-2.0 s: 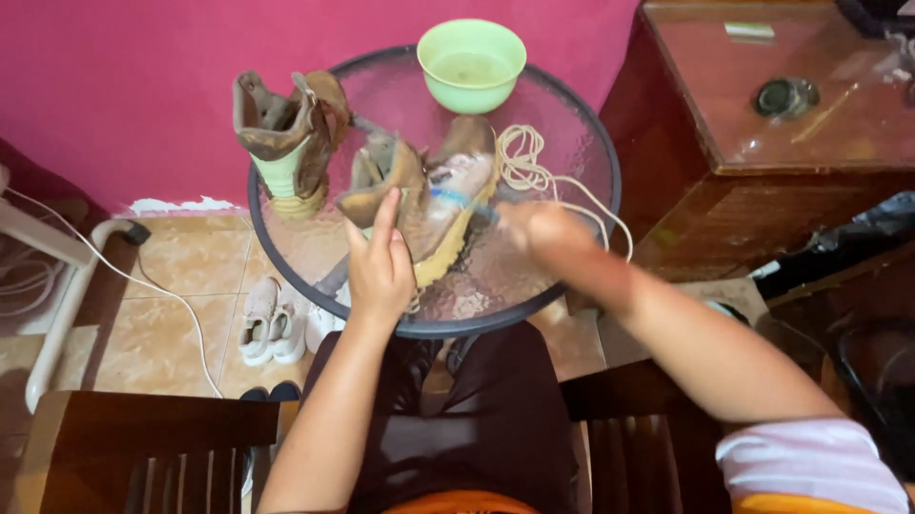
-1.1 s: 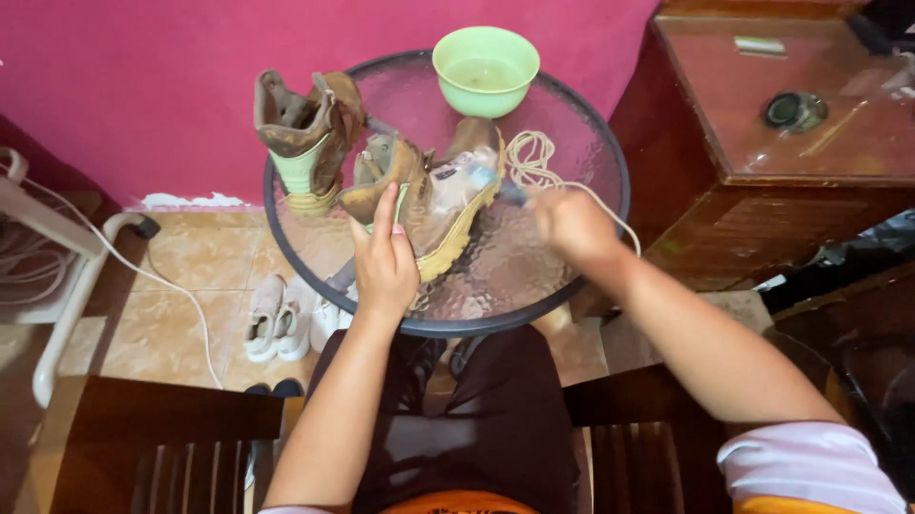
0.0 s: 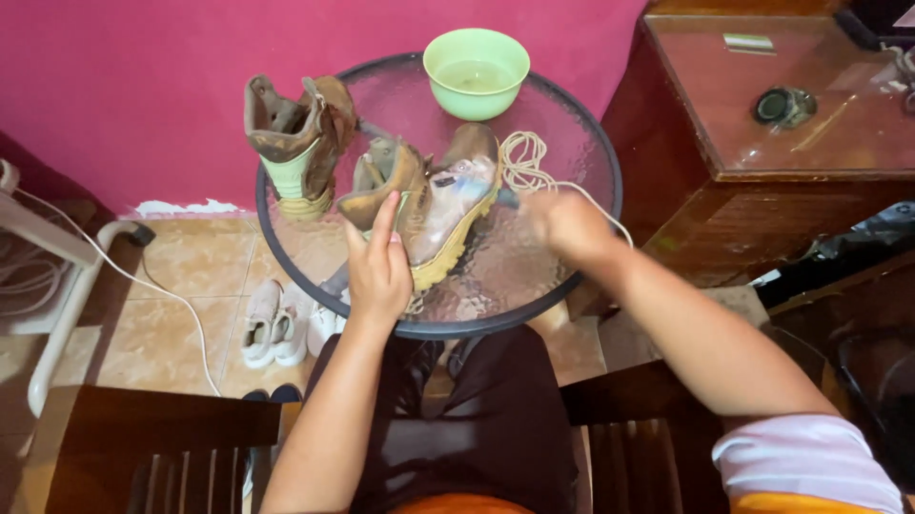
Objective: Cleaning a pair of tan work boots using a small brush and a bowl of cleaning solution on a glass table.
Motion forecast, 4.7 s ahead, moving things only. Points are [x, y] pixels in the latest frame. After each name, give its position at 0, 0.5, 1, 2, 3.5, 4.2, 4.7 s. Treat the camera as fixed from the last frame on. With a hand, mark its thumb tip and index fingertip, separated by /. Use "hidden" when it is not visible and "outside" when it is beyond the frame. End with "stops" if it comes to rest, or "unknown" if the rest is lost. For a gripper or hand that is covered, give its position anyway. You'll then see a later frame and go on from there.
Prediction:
blue toothbrush: [495, 196] [459, 229] [491, 200] [495, 189] [492, 200] [481, 209] [491, 198]
left hand: [387, 240]/[396, 204] [376, 226]/[383, 184] [391, 247]/[391, 191] [395, 254]/[386, 195] [411, 242]/[402, 200] [400, 243]/[395, 200] [401, 242]/[397, 194]
right hand: [540, 214]/[512, 204] [497, 245]/[497, 248] [519, 222]/[511, 209] [522, 216]/[515, 200] [512, 222]/[507, 203] [509, 222]/[496, 209] [514, 215]/[506, 200]

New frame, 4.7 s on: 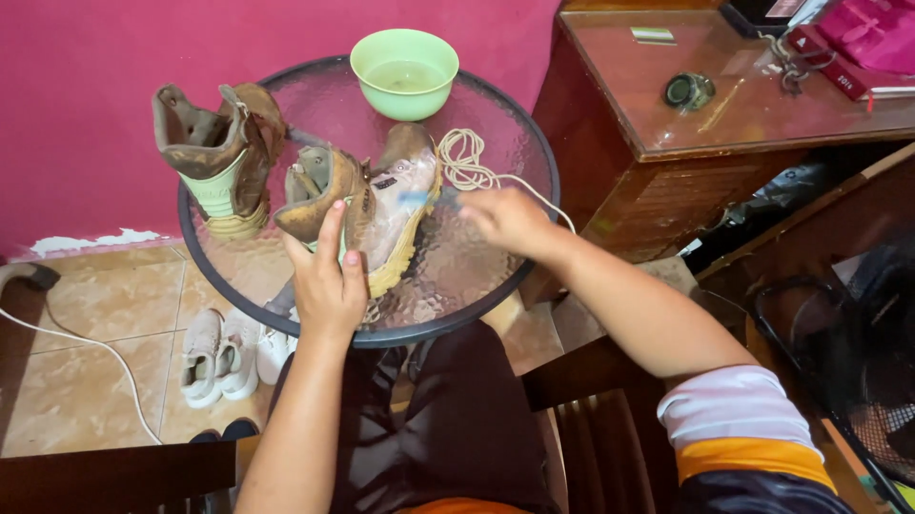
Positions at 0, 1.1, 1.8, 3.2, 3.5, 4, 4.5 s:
blue toothbrush: [436, 200] [429, 197] [410, 238] [432, 198] [449, 192] [448, 194] [441, 190]
left hand: [350, 253]/[340, 205] [353, 266]/[345, 212] [350, 263]/[343, 211] [382, 259]/[354, 214] [371, 257]/[356, 215] stops
right hand: [461, 215]/[452, 201] [459, 219]/[447, 206] [439, 250]/[425, 236] [462, 219]/[452, 207] [477, 206]/[464, 193] [477, 208]/[467, 196] [469, 212]/[457, 200]

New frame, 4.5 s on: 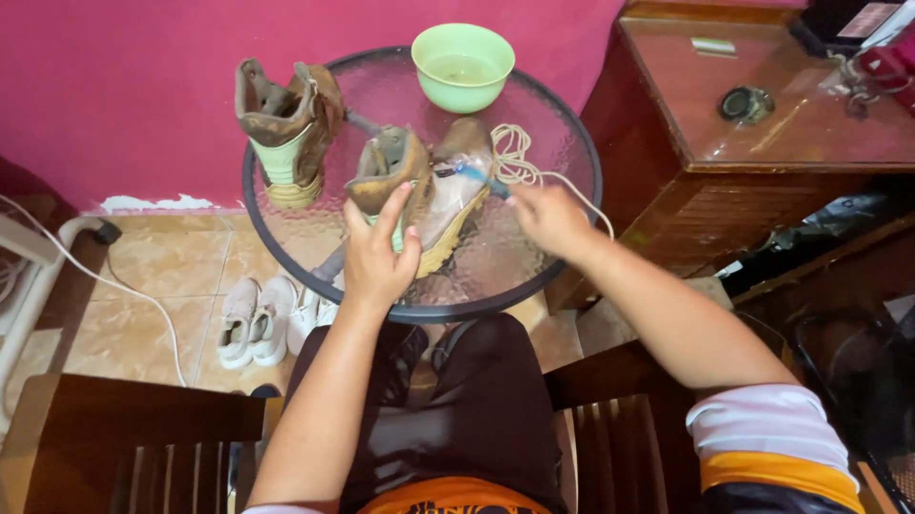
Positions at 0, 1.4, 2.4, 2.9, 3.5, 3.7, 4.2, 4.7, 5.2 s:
tan work boot: [423, 190] [409, 227] [448, 258] [418, 233] [398, 213] [395, 204] [391, 202] stops
blue toothbrush: [489, 181] [509, 198] [501, 206] [517, 210] [516, 217] [506, 230] [513, 204] [516, 192] [518, 188]
left hand: [413, 234]/[408, 194] [401, 271]/[335, 193] [409, 299]/[386, 272] [386, 277]/[344, 200] [357, 235]/[321, 193] [363, 218]/[336, 186] [359, 213]/[339, 191] [359, 216]/[336, 194] [353, 219]/[329, 196]
right hand: [514, 206]/[502, 192] [534, 222]/[536, 219] [540, 213]/[542, 226] [545, 231]/[536, 226] [546, 240]/[532, 233] [535, 250]/[524, 242] [536, 238]/[535, 236] [537, 221]/[539, 228] [536, 217]/[539, 223]

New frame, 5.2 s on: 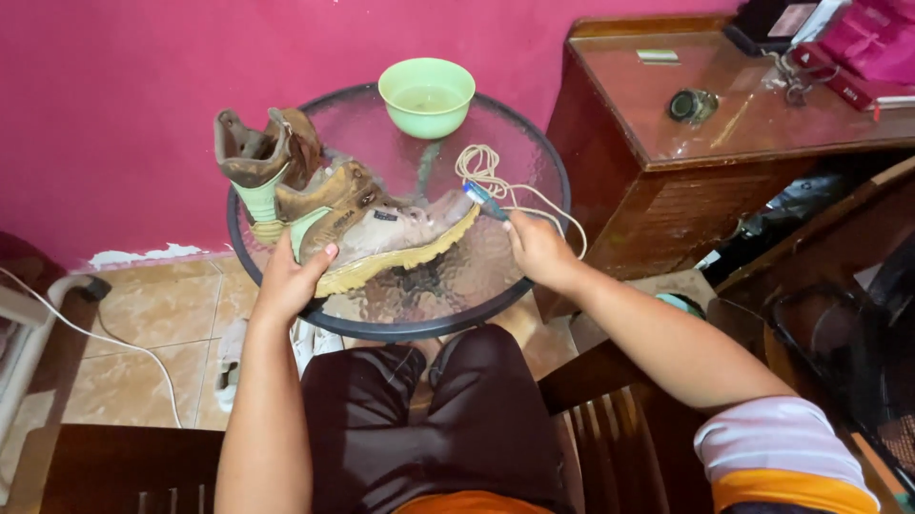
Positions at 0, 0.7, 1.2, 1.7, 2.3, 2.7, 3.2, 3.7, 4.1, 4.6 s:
tan work boot: [366, 228] [362, 226] [361, 234] [367, 241] [395, 265] [393, 264] [387, 259] [388, 258] [409, 268] [398, 240]
blue toothbrush: [488, 203] [454, 243] [476, 214] [474, 231] [476, 259] [496, 244] [457, 283] [481, 249] [531, 230] [498, 256]
left hand: [334, 247]/[309, 228] [342, 237]/[316, 225] [349, 249]/[293, 231] [356, 269]/[308, 244] [377, 295]/[331, 265] [375, 293]/[329, 266] [368, 280]/[327, 260] [369, 286]/[326, 261] [369, 296]/[337, 231] [473, 348]/[419, 260]
right hand: [508, 228]/[511, 233] [482, 268]/[485, 266] [498, 238]/[505, 241] [494, 257]/[502, 261] [499, 284]/[505, 287] [512, 270]/[518, 276] [478, 310]/[489, 318] [498, 286]/[499, 290] [554, 253]/[558, 257] [522, 284]/[530, 284]

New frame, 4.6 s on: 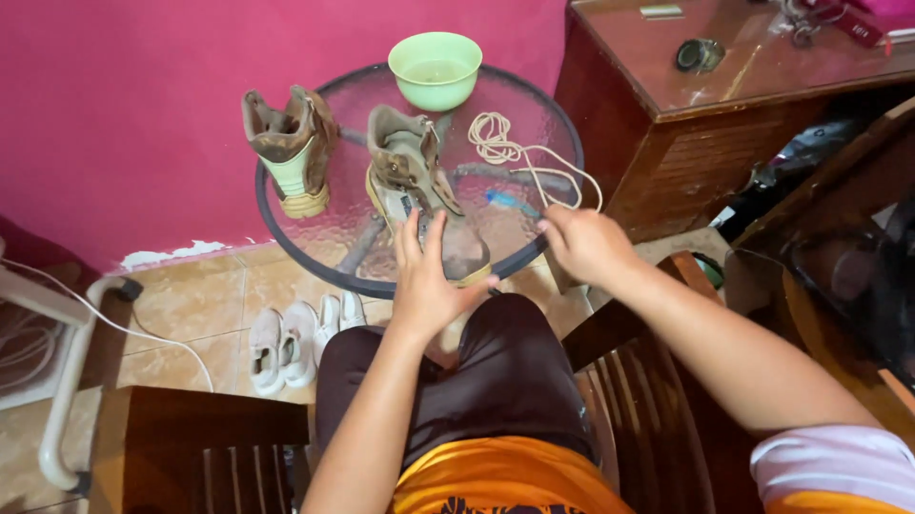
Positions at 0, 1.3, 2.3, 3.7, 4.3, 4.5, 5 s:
blue toothbrush: [516, 206] [511, 226] [496, 226] [465, 269] [463, 284] [485, 239] [484, 244]
left hand: [500, 290]/[443, 212] [467, 300]/[446, 237] [457, 300]/[429, 252] [443, 307]/[420, 259] [444, 307]/[424, 262] [433, 299]/[414, 257] [431, 292]/[413, 253]
right hand: [542, 230]/[549, 231] [541, 238]/[542, 231] [528, 243]/[518, 231] [497, 278]/[496, 264] [494, 289]/[490, 275] [515, 262]/[514, 249] [511, 262]/[506, 251]

